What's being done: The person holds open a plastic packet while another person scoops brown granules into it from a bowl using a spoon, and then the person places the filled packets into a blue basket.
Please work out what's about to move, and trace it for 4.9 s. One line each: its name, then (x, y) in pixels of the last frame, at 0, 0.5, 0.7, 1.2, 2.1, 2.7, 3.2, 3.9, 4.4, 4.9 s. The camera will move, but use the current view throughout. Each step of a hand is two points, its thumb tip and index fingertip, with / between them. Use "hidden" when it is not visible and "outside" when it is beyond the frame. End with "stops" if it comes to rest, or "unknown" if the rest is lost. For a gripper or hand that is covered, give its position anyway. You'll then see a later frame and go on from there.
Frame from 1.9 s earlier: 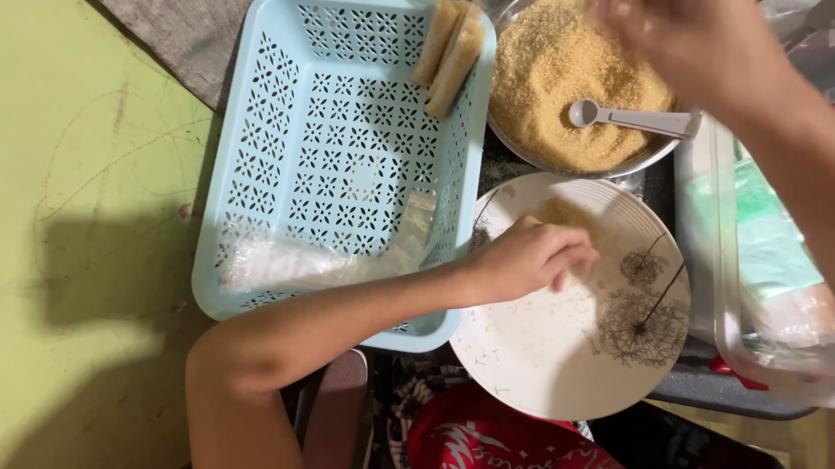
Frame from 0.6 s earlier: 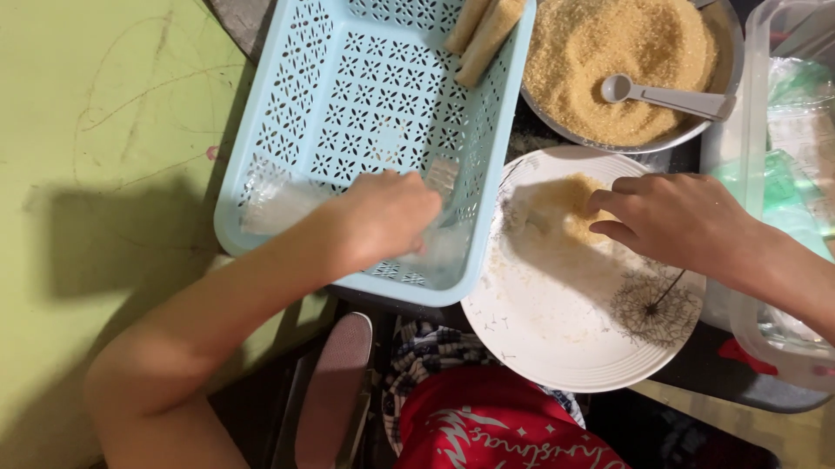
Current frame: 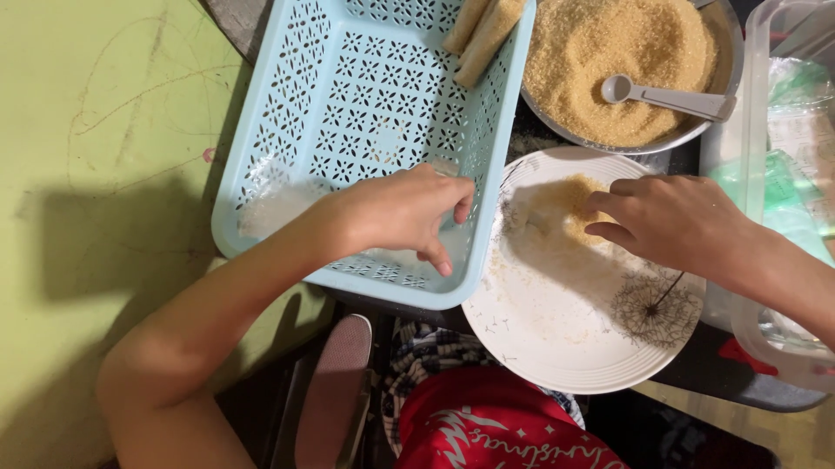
gray measuring spoon: (663, 98) (663, 98) (663, 98) (663, 98) (663, 98) (663, 98) (663, 98) (663, 98) (660, 102) (715, 26)
clear plastic packet: hidden (566, 231) (613, 240) (601, 146) (601, 184) (599, 193) (609, 186) (613, 187) (607, 199) (601, 200)
empty clear plastic packet: hidden hidden hidden (653, 227) (635, 241) stops
left hand: (443, 280)/(452, 228) (570, 261)/(575, 225) (630, 229)/(633, 201) (591, 98)/(611, 105) (626, 195)/(625, 123) (606, 218)/(622, 149) (606, 209)/(622, 152) (607, 216)/(624, 170) (597, 219)/(615, 187) (596, 219)/(612, 188)
right hand: (593, 230)/(587, 205) (580, 263)/(571, 230) (586, 275)/(569, 250) (629, 286)/(625, 293) (602, 195)/(599, 201) (610, 187)/(612, 177) (621, 193)/(643, 156) (626, 198)/(625, 186) (681, 106)/(697, 85) (757, 34)/(740, 29)

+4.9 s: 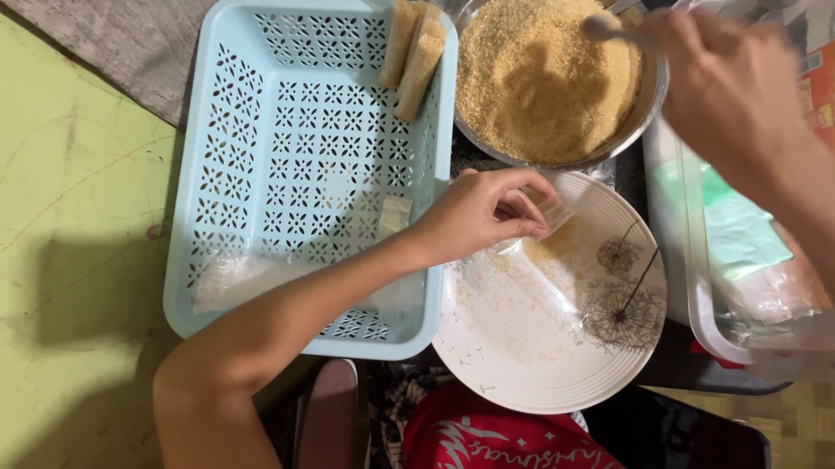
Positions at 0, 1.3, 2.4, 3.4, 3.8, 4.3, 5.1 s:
gray measuring spoon: (629, 35) (611, 103) (612, 173) (605, 99) (575, 92) (616, 153) (604, 172)
right hand: (668, 39)/(653, 34) (611, 109)/(612, 100) (630, 174)/(624, 156) (631, 99)/(618, 92) (570, 99)/(572, 90) (621, 162)/(616, 139) (608, 165)/(626, 160)

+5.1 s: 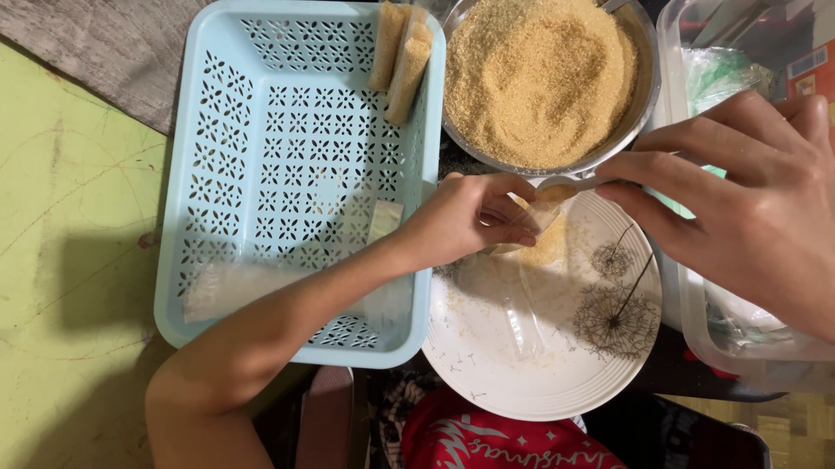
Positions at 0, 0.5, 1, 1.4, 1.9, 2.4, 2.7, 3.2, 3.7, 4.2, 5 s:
gray measuring spoon: (590, 184) (585, 162) (561, 107) (593, 134) (601, 180) (591, 187) (588, 188) (563, 106) (593, 119) (602, 178) (589, 191)
right hand: (596, 175)/(613, 171) (603, 154)/(608, 148) (558, 104)/(555, 97) (604, 132)/(597, 119) (611, 176)/(611, 170) (599, 178)/(605, 171) (603, 170)/(608, 178) (561, 102)/(562, 90) (590, 133)/(586, 109) (608, 179)/(608, 166) (603, 173)/(604, 177)

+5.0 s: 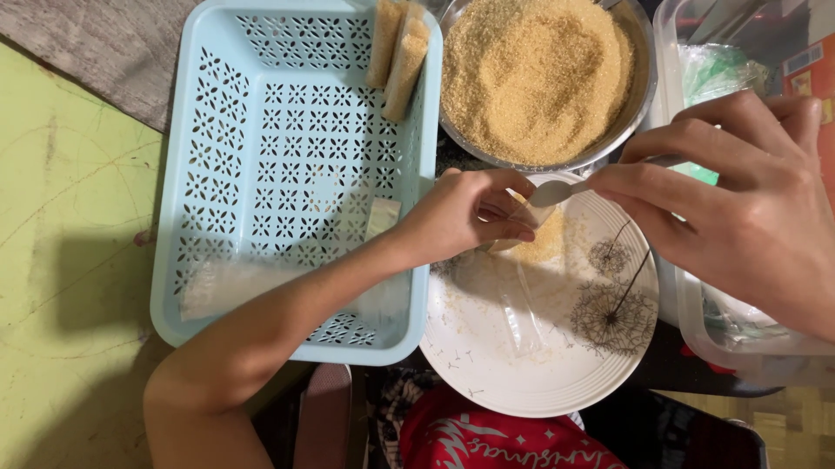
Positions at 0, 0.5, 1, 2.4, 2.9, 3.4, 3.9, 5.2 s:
gray measuring spoon: (584, 185) (555, 80) (579, 124) (585, 157) (542, 94) (589, 136) (591, 174) (586, 109)
right hand: (598, 168)/(599, 171) (563, 78)/(561, 68) (577, 128)/(573, 116) (606, 148)/(599, 143) (551, 87)/(541, 83) (597, 139)/(585, 127) (603, 168)/(601, 162) (580, 116)/(581, 104)

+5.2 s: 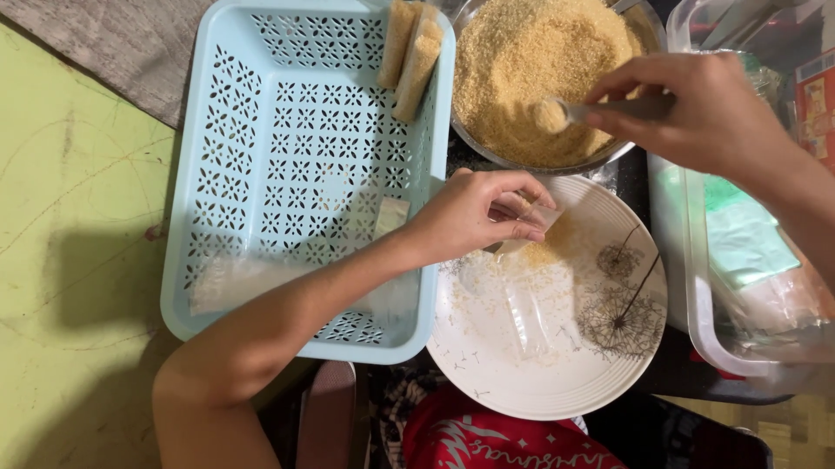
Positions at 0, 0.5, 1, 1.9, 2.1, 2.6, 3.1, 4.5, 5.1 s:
gray measuring spoon: (598, 112) (606, 175) (596, 182) (566, 104) (584, 115) (610, 170) (598, 181) (615, 172) (601, 171)
right hand: (591, 119)/(592, 107) (612, 180)/(608, 163) (610, 171)/(611, 170) (565, 108)/(561, 97) (588, 120)/(580, 114) (621, 174)/(611, 158) (618, 171)/(615, 168) (625, 175)/(609, 162) (617, 163)/(607, 163)

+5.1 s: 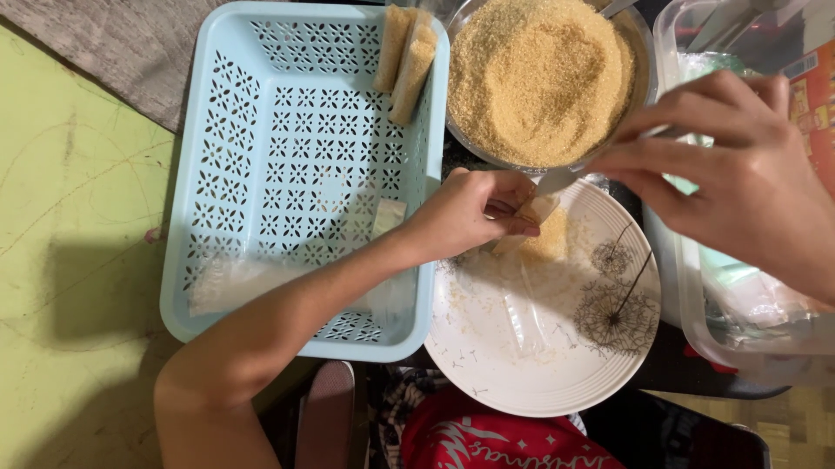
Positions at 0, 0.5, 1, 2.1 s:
gray measuring spoon: (590, 167) (545, 96) (592, 125) (589, 185)
right hand: (605, 159)/(595, 159) (554, 100)/(548, 80) (599, 127)/(586, 118) (624, 169)/(597, 176)

